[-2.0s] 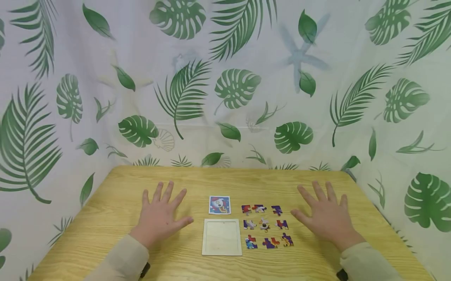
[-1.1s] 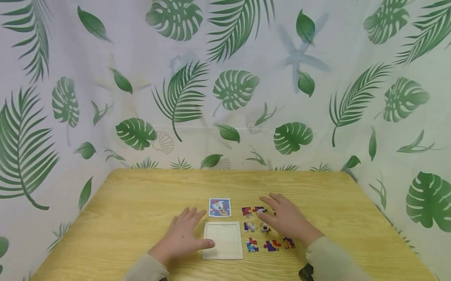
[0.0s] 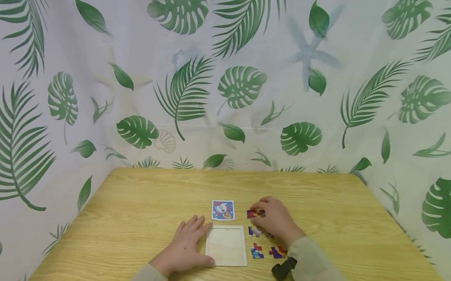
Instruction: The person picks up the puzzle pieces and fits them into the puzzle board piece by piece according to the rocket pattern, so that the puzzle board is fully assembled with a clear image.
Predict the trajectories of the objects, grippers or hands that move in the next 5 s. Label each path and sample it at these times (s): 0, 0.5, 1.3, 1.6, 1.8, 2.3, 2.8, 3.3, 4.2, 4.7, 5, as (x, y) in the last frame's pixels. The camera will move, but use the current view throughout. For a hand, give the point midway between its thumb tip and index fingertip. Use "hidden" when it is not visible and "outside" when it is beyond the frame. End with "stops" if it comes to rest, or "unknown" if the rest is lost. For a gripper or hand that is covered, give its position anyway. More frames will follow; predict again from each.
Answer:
red and purple corner puzzle piece: (252, 214) (252, 214) (251, 214) (243, 216) (233, 222) (217, 231) stops
right hand: (255, 208) (257, 208) (256, 209) (248, 212) (240, 216) (226, 224) (225, 225) (227, 229) (238, 215) (268, 199) (273, 202)

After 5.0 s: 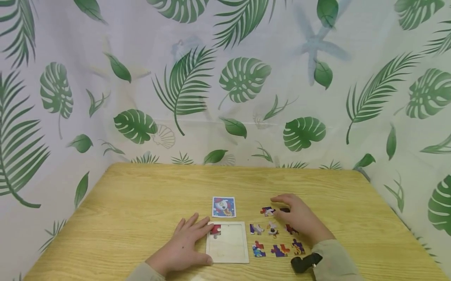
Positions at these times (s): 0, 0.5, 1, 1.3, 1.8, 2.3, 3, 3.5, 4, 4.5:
red, white and purple edge puzzle piece: (268, 211) (267, 211) (267, 212) (267, 212) (268, 212) (259, 210) (228, 225) (226, 228) stops
right hand: (275, 199) (273, 202) (273, 204) (272, 205) (273, 206) (265, 204) (238, 218) (236, 222) stops

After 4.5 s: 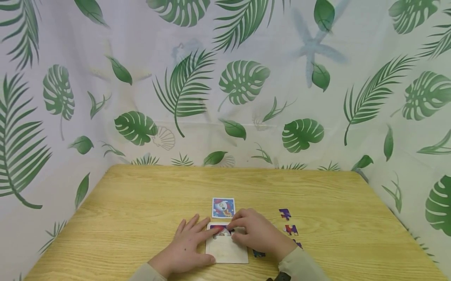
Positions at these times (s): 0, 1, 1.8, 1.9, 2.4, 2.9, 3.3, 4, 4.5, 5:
right hand: (236, 225) (242, 214) (276, 197) (281, 197) (288, 202) (286, 205) (287, 206) (287, 207) (287, 209) (284, 207)

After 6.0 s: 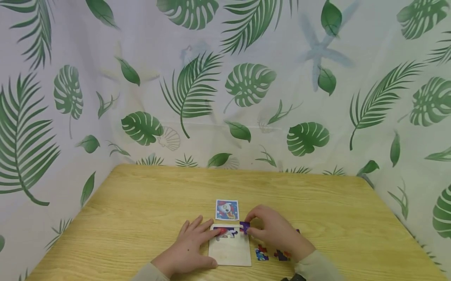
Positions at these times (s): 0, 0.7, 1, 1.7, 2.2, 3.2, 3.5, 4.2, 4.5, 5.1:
right hand: (251, 219) (246, 224) (246, 226) (249, 224) (261, 216) (265, 225) stops

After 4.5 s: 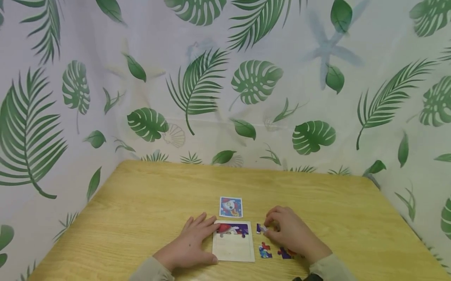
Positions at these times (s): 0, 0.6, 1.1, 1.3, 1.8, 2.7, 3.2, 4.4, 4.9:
white puzzle piece with purple edge: (261, 229) (263, 228) (261, 225) (249, 226) (224, 237) stops
right hand: (269, 223) (270, 223) (268, 219) (256, 221) (235, 230) (236, 236) (236, 236) (274, 214) (283, 220)

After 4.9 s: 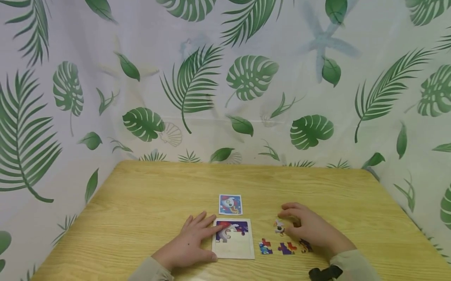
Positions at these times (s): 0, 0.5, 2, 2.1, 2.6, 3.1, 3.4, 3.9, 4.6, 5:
white puzzle piece with black spot: (280, 227) (278, 226) (262, 226) (258, 227) (235, 235) stops
right hand: (283, 216) (282, 218) (268, 220) (263, 221) (244, 229) (242, 229) (242, 229) (242, 229) (247, 220) (279, 213)

